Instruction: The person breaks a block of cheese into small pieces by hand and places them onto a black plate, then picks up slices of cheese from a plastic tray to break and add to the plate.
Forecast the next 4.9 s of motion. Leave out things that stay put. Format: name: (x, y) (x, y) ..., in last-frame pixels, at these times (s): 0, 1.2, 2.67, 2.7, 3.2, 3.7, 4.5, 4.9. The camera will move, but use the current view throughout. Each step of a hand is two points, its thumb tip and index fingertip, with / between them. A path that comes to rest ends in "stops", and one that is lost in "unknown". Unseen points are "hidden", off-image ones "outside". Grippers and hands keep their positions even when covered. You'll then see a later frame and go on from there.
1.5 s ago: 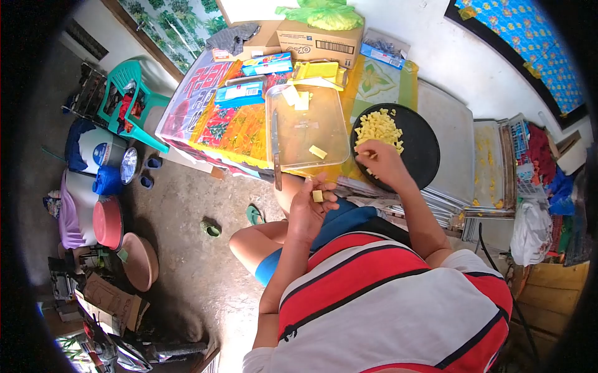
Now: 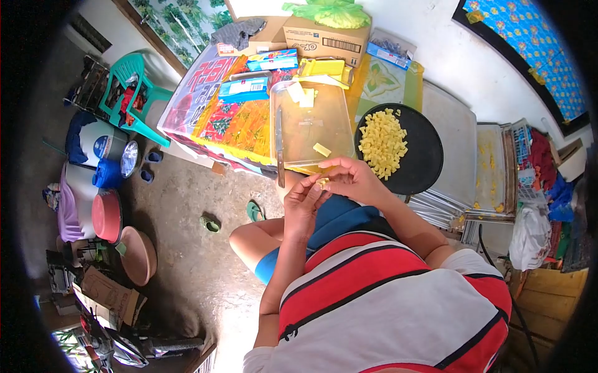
left hand: (317, 185)/(320, 175) (311, 183)/(319, 174) (325, 185)/(331, 179) stops
right hand: (329, 187)/(321, 168) (331, 182)/(324, 166) (389, 156)/(390, 150) (389, 157)/(390, 150) (388, 155)/(390, 148) (391, 155)/(393, 146) (392, 154)/(393, 144) (395, 152)/(396, 143)

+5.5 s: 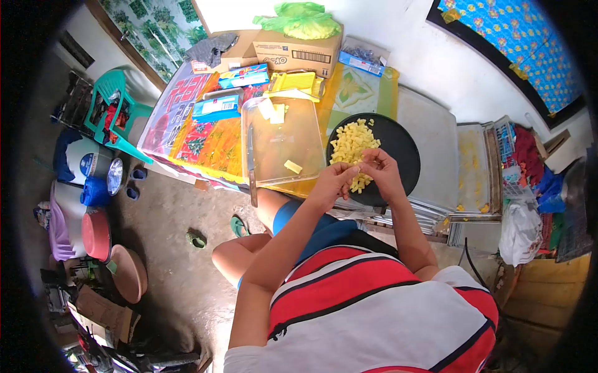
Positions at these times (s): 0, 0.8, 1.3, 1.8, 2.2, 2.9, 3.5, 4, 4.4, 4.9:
small yellow cheese chunk: (357, 165) (360, 164) (353, 159) (347, 165) (343, 169) (339, 169) (333, 168) (331, 170) (332, 170) (322, 181)
left hand: (355, 167)/(355, 172) (358, 165)/(355, 166) (346, 163)/(350, 160) (342, 167)/(343, 168) (336, 169)/(337, 169) (331, 171)/(332, 169) (332, 172)/(328, 167) (329, 174)/(329, 167) (328, 173)/(329, 168) (299, 162)/(325, 162)
right hand: (361, 166)/(363, 154) (373, 158)/(372, 151) (361, 158)/(359, 151) (354, 162)/(352, 156) (350, 166)/(348, 157) (346, 166)/(343, 158) (340, 171)/(338, 159) (338, 176)/(337, 161) (339, 171)/(336, 158) (340, 170)/(338, 159)

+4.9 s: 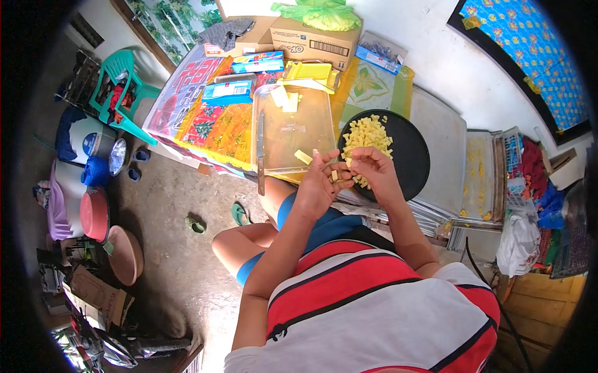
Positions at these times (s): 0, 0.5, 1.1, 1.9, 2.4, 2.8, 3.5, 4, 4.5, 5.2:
small yellow cheese chunk: (335, 174) (337, 172) (339, 168) (343, 171) (353, 169) hidden hidden hidden hidden hidden
left hand: (314, 153)/(339, 155) (311, 155)/(333, 153) (335, 174)/(333, 160) (337, 175)/(339, 173) (349, 172)/(352, 171) (367, 172)/(363, 168) (356, 168)/(354, 164) (360, 189)/(357, 175) (357, 193)/(355, 179) (355, 195)/(353, 181)
right hand: (355, 165)/(353, 153) (341, 177)/(340, 163) (342, 174)/(341, 164) (347, 176)/(345, 166) (361, 173)/(357, 163) (389, 162)/(386, 157) (385, 158)/(383, 155) (393, 136)/(393, 132) (389, 119)/(390, 115) (385, 119)/(385, 116)

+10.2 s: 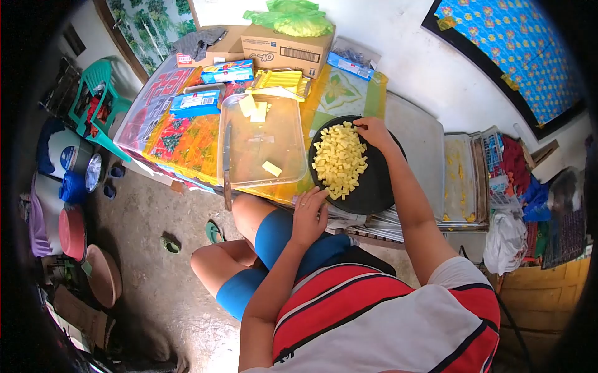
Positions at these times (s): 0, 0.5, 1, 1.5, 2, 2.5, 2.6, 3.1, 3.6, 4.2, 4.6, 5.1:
rectangular yellow cheese slice: (272, 169) (272, 169) (272, 169) (272, 169) (266, 166) (267, 155) (263, 160) (264, 177) (263, 186) (262, 181) stops
left hand: (325, 207)/(327, 193) (324, 207)/(326, 193) (323, 208)/(325, 194) (309, 204)/(299, 188) (291, 204)/(269, 189) (262, 189)/(258, 180) (250, 178)/(254, 169) (249, 177)/(257, 172) (252, 186)/(260, 179) (264, 189)/(265, 177) (267, 190)/(269, 174) (267, 191)/(269, 174)
right hand: (359, 129)/(356, 122) (356, 127)/(354, 125) (367, 130)/(366, 123) (330, 134)/(330, 126) (269, 171)/(268, 162) (273, 157)/(267, 151) (270, 164)/(264, 151) (272, 182)/(265, 166) (268, 186)/(261, 170) (270, 182)/(263, 166) stops

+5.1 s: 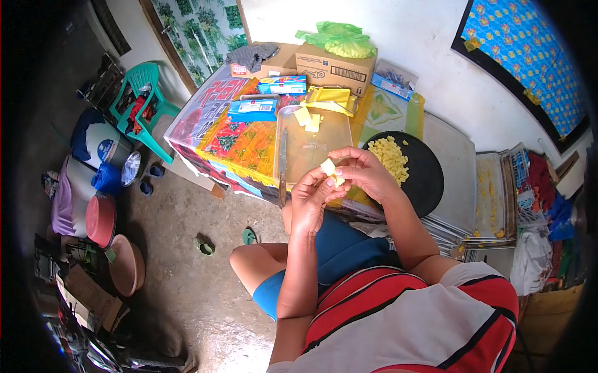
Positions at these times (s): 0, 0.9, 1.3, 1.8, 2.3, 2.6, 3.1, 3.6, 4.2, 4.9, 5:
rectangular yellow cheese slice: (332, 172) (323, 172) (320, 169) (327, 173) (333, 168) (334, 169) (343, 163) (397, 149) hidden hidden hidden
left hand: (332, 178)/(334, 165) (315, 173)/(327, 173) (314, 174)/(322, 171) (315, 175)/(323, 174) (319, 176)/(326, 173) (320, 175)/(330, 174) (334, 168)/(347, 169) (394, 153)/(390, 147) (392, 144)/(388, 140) (395, 143)/(392, 145) (394, 146)/(391, 148)
right hand: (338, 171)/(330, 157) (339, 173)/(333, 158) (334, 177)/(327, 159) (340, 173)/(330, 165) (339, 173)/(333, 158) (338, 174)/(335, 158) (349, 163)/(343, 155) (400, 150)/(399, 148) (409, 146)/(405, 142) stops

